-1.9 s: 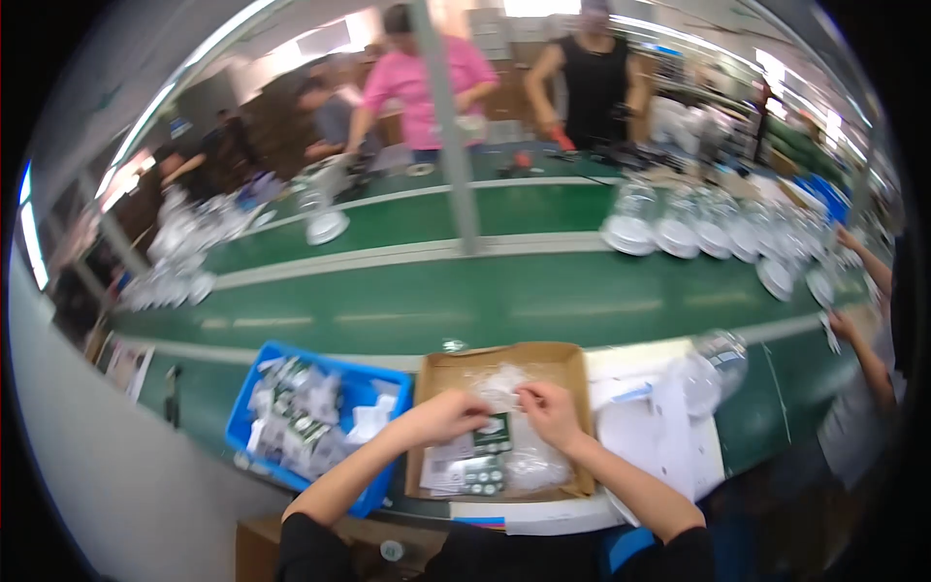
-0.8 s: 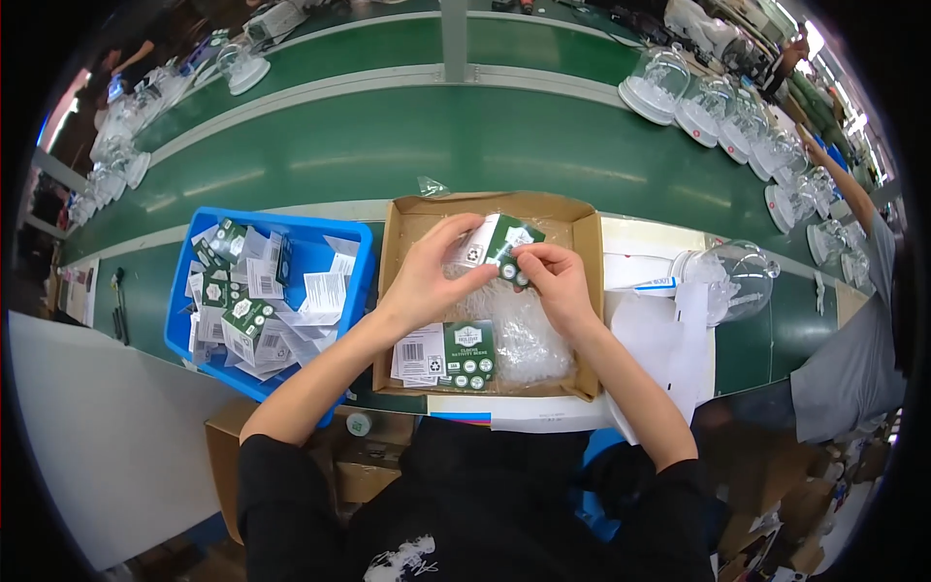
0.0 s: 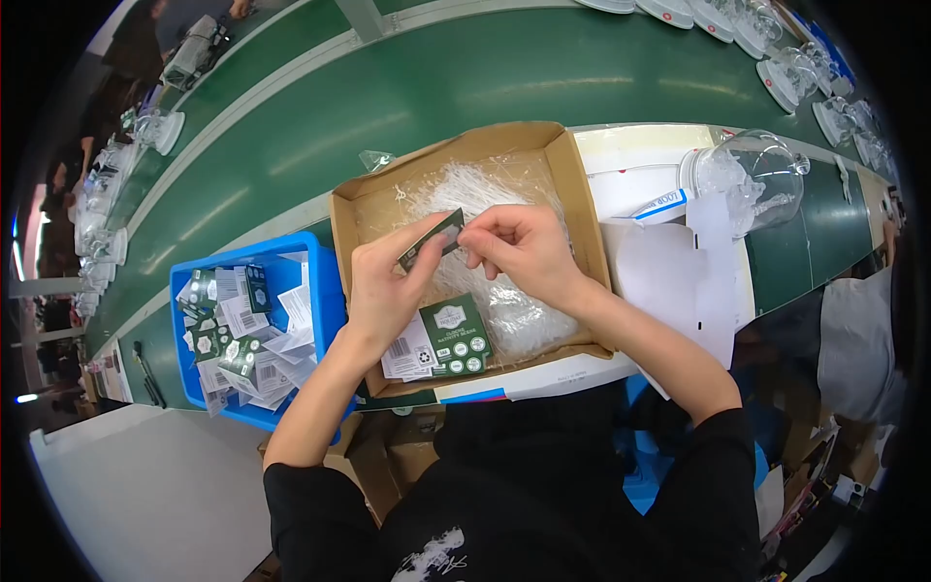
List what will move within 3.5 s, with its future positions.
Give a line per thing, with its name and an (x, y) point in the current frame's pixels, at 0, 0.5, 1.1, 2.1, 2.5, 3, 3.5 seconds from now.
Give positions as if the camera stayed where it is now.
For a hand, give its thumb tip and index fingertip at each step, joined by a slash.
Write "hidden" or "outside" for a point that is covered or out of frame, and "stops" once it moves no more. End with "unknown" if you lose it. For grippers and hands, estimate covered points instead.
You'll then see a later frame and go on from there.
green and white hang tag: (433, 240) (441, 241) (449, 232) (432, 249) (420, 264) hidden hidden
left hand: (443, 242)/(446, 215) (441, 246)/(456, 220) (437, 244)/(464, 207) (424, 251)/(426, 241) (392, 222)/(393, 222) (401, 224)/(401, 221) (414, 234)/(418, 228)
right hand: (468, 237)/(461, 240) (469, 232)/(465, 242) (481, 217)/(470, 209) (449, 260)/(444, 239) (440, 264)/(432, 248) (440, 258)/(430, 255) (451, 204)/(443, 212)

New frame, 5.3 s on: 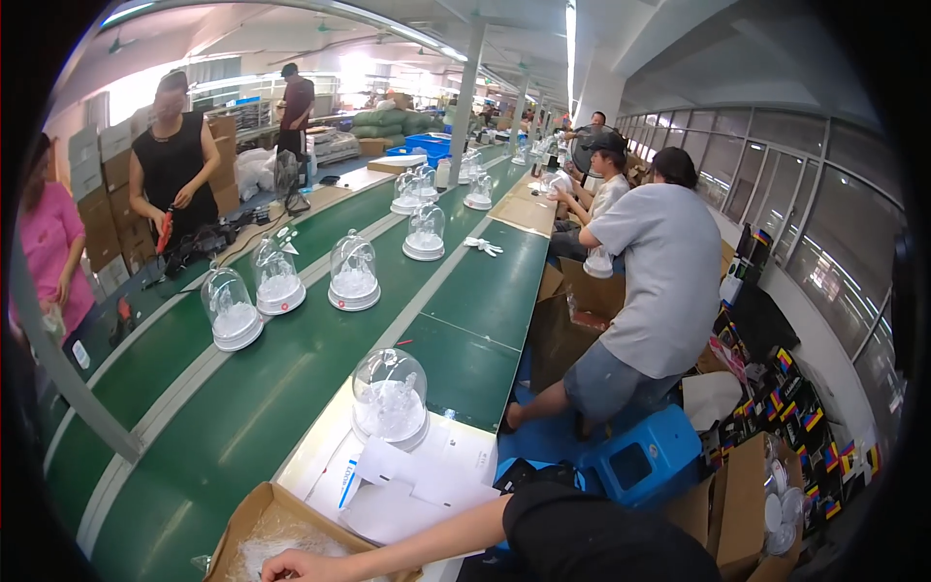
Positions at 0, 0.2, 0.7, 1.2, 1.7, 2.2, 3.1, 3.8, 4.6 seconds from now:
right hand: outside outside outside outside outside outside (296, 569)/(290, 564) (301, 563)/(288, 551) (291, 580)/(286, 577)

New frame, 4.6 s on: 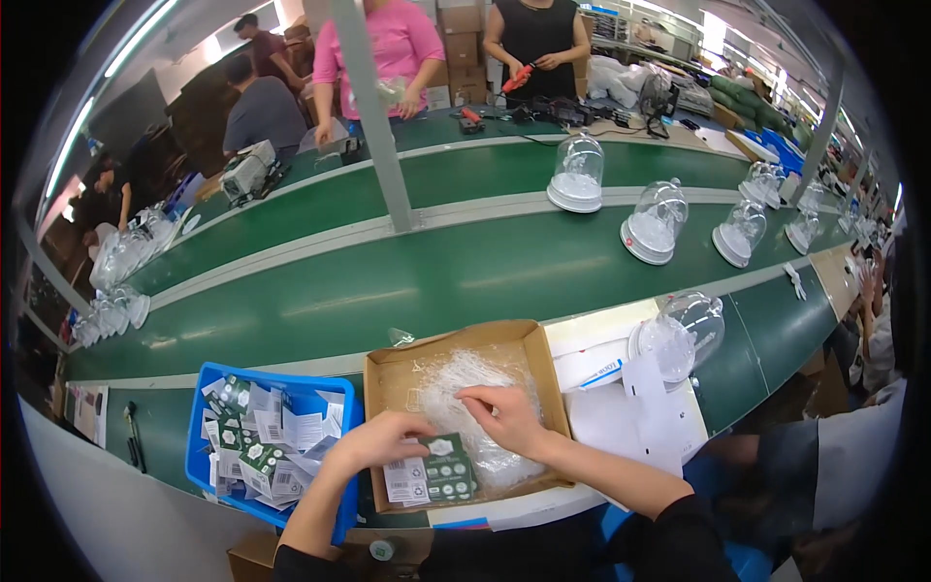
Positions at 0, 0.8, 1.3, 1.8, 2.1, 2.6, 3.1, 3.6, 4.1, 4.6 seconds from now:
green and white hang tag: (429, 469) (448, 423) (467, 432) (437, 416) (444, 417) (447, 420) (448, 425) (446, 426) (447, 426) hidden
left hand: (428, 453)/(432, 438) (437, 428)/(442, 382) (453, 423)/(452, 403) (431, 397)/(440, 386) (433, 397)/(443, 383) (440, 408)/(446, 405) stops
right hand: (465, 403)/(463, 397) (470, 389)/(463, 392) (458, 413)/(453, 409) (483, 374)/(471, 377) (474, 386)/(466, 385) stops

